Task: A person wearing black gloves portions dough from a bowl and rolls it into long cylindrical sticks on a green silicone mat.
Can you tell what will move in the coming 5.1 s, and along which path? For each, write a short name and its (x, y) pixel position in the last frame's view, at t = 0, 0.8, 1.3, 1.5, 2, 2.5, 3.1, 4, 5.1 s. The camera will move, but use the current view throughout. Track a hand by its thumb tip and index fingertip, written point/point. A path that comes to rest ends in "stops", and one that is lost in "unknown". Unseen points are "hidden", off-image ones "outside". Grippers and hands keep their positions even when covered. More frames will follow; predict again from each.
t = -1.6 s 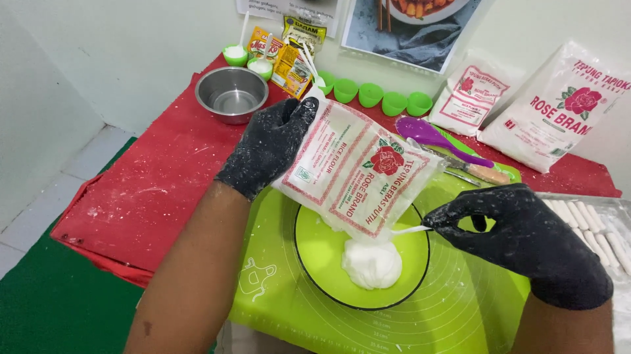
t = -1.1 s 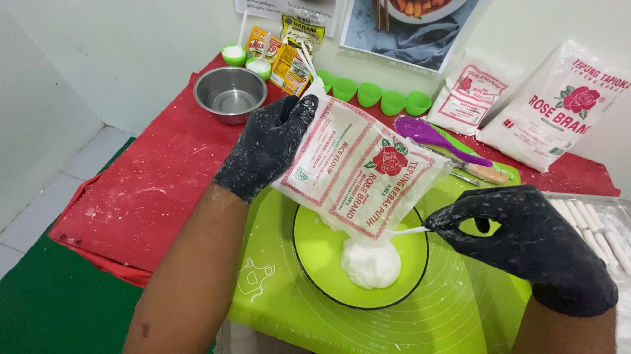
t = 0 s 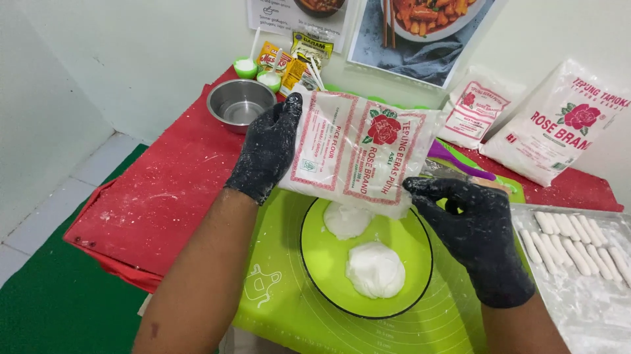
Rose Brand rice flour bag: (357, 150) (358, 159) (345, 161) (343, 164) (336, 159) (337, 163) (338, 162) (336, 128) (339, 131)
small white plastic spoon: hidden hidden (409, 197) (413, 203) (414, 238) (395, 248) (396, 244) (381, 200) (388, 219)
left hand: (302, 99)/(306, 117) (308, 105)/(304, 120) (288, 127)/(296, 110) (287, 129)/(296, 113) (279, 124)/(290, 104) (279, 126)/(290, 103) (282, 126)/(291, 103) (267, 79)/(272, 90) (271, 105)/(272, 86)
right hand: (412, 196)/(414, 182) (411, 201)/(415, 190) (433, 197)/(432, 186) (440, 201)/(438, 189) (443, 222)/(440, 212) (428, 233)/(422, 229) (428, 228)/(422, 226) (413, 199)/(413, 186) (426, 212)/(419, 207)

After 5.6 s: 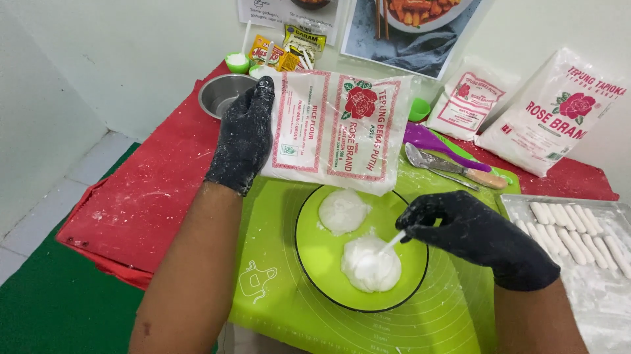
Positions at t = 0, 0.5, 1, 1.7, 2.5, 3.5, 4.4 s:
Rose Brand rice flour bag: (335, 129) (335, 131) (339, 133) (339, 134) (334, 82) (338, 81) (322, 71)
small white plastic spoon: (386, 248) (393, 253) (404, 188) (381, 207) (399, 201) (389, 210) (433, 140)
left hand: (266, 92)/(271, 84) (264, 109)/(269, 83) (271, 101)/(275, 87) (269, 110)/(272, 87) (281, 100)/(293, 86) (278, 95)/(301, 83) (269, 86)/(292, 81)
right hand: (408, 229)/(402, 223) (419, 233)/(412, 229) (413, 191)/(410, 183) (415, 198)/(408, 191) (435, 184)/(417, 180) (423, 196)/(409, 194) (469, 155)/(459, 145)

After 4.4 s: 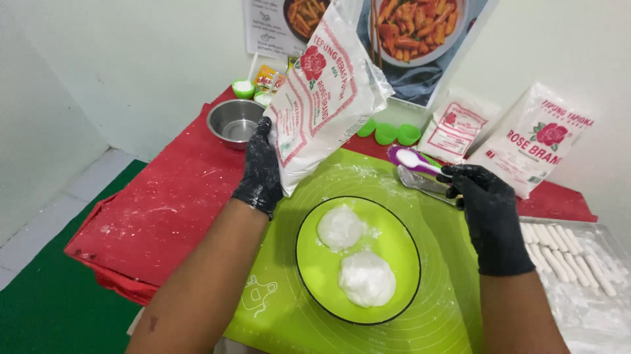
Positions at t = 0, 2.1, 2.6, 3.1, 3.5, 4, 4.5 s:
Rose Brand rice flour bag: (320, 101) hidden (596, 172) (591, 165) stops
small white plastic spoon: (421, 163) (381, 126) stops
left hand: (272, 113)/(292, 108) (291, 86)/(303, 80) (324, 142)/(327, 137) (316, 169)/(322, 148) (310, 144)/(320, 138) (309, 146)/(312, 144) (309, 142)/(311, 143)

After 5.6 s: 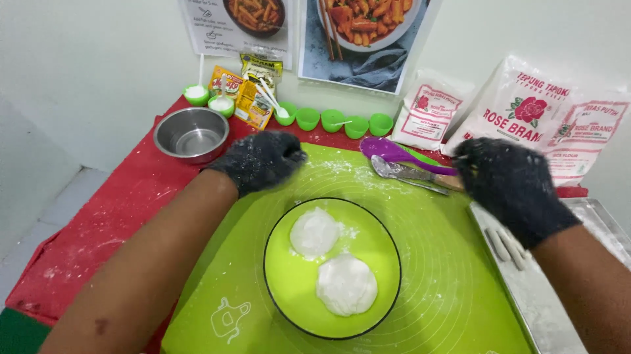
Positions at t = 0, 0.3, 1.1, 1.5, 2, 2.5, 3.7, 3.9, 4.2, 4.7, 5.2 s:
black-rimmed green bowl: (332, 267) (328, 264) (328, 267) (330, 266) (332, 267) (332, 254) (343, 246) (342, 249) (340, 271) (341, 265) (336, 276)
larger white dough ball: (346, 285) (346, 285) (346, 285) (343, 281) (339, 275) (342, 252) (339, 243) (343, 242) (343, 271) (348, 270) (360, 296)
left hand: (303, 155)/(293, 161) (318, 192)/(320, 190) (310, 198)/(314, 203) (306, 199)/(304, 209) (313, 201)/(311, 208) (294, 203)/(306, 202) (311, 196)/(317, 184) (313, 198)/(321, 187) (321, 206)/(329, 197) (316, 205)/(326, 197) (319, 210)/(328, 201)
right hand: (453, 169)/(455, 162) (324, 271)/(321, 220) (327, 274)/(327, 227) (307, 296)/(312, 267) (342, 288)/(332, 244) (350, 289)/(353, 235) (337, 259)/(318, 225) (342, 277)/(323, 232) (340, 284)/(328, 254) (341, 289)/(328, 237) (356, 302)/(349, 289)

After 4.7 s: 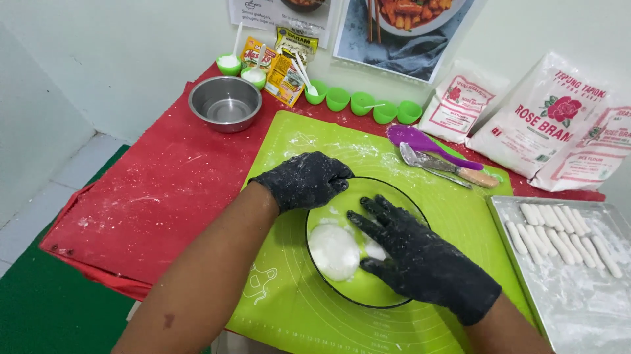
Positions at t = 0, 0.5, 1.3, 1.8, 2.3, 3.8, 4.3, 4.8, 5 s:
black-rimmed green bowl: (369, 242) (363, 252) (366, 246) (363, 245) (366, 243) (358, 228) (360, 244) (398, 241) (402, 237)
larger white dough ball: (377, 247) (390, 270) (387, 244) (387, 254) (386, 251) (393, 233) (382, 216) (382, 203) (385, 198)
left hand: (344, 185)/(351, 179) (346, 190)/(354, 183) (338, 187)/(346, 186) (339, 185)/(347, 183) (339, 184)/(344, 184) (319, 186)/(339, 172) (325, 193)/(334, 179) (349, 203)/(346, 206) (357, 200)/(354, 205)
right hand: (366, 265)/(357, 214) (386, 276)/(377, 265) (375, 254)/(368, 215) (387, 244)/(375, 218) (384, 241)/(379, 221) (397, 243)/(380, 222) (405, 235)/(404, 221) (395, 210)/(404, 191) (383, 204)/(398, 184)

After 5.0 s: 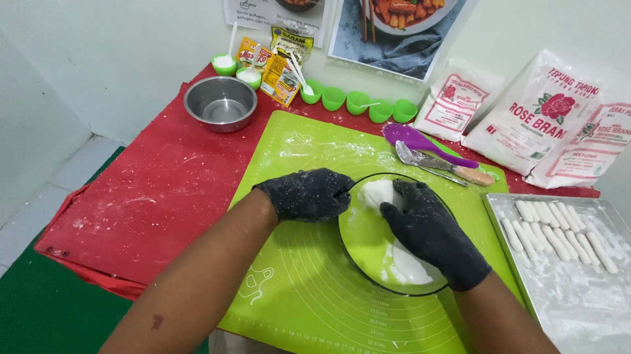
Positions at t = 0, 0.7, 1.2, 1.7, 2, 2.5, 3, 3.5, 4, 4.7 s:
larger white dough ball: (382, 196) (373, 201) (365, 211) (360, 223) (371, 220) (359, 237) (389, 202) (377, 213) (364, 244) (359, 226)
left hand: (353, 197)/(351, 203) (353, 199)/(346, 206) (352, 195)/(345, 203) (354, 197)/(347, 201) (349, 198)/(341, 204) (341, 193)/(336, 206) (349, 196)/(343, 200) stops
right hand: (379, 201)/(394, 181) (381, 213)/(386, 181) (350, 231)/(363, 190) (348, 237)/(353, 197) (370, 235)/(361, 195) (354, 249)/(347, 229) (387, 199)/(377, 183) (369, 232)/(366, 189) (351, 256)/(340, 231) (346, 235)/(346, 207)

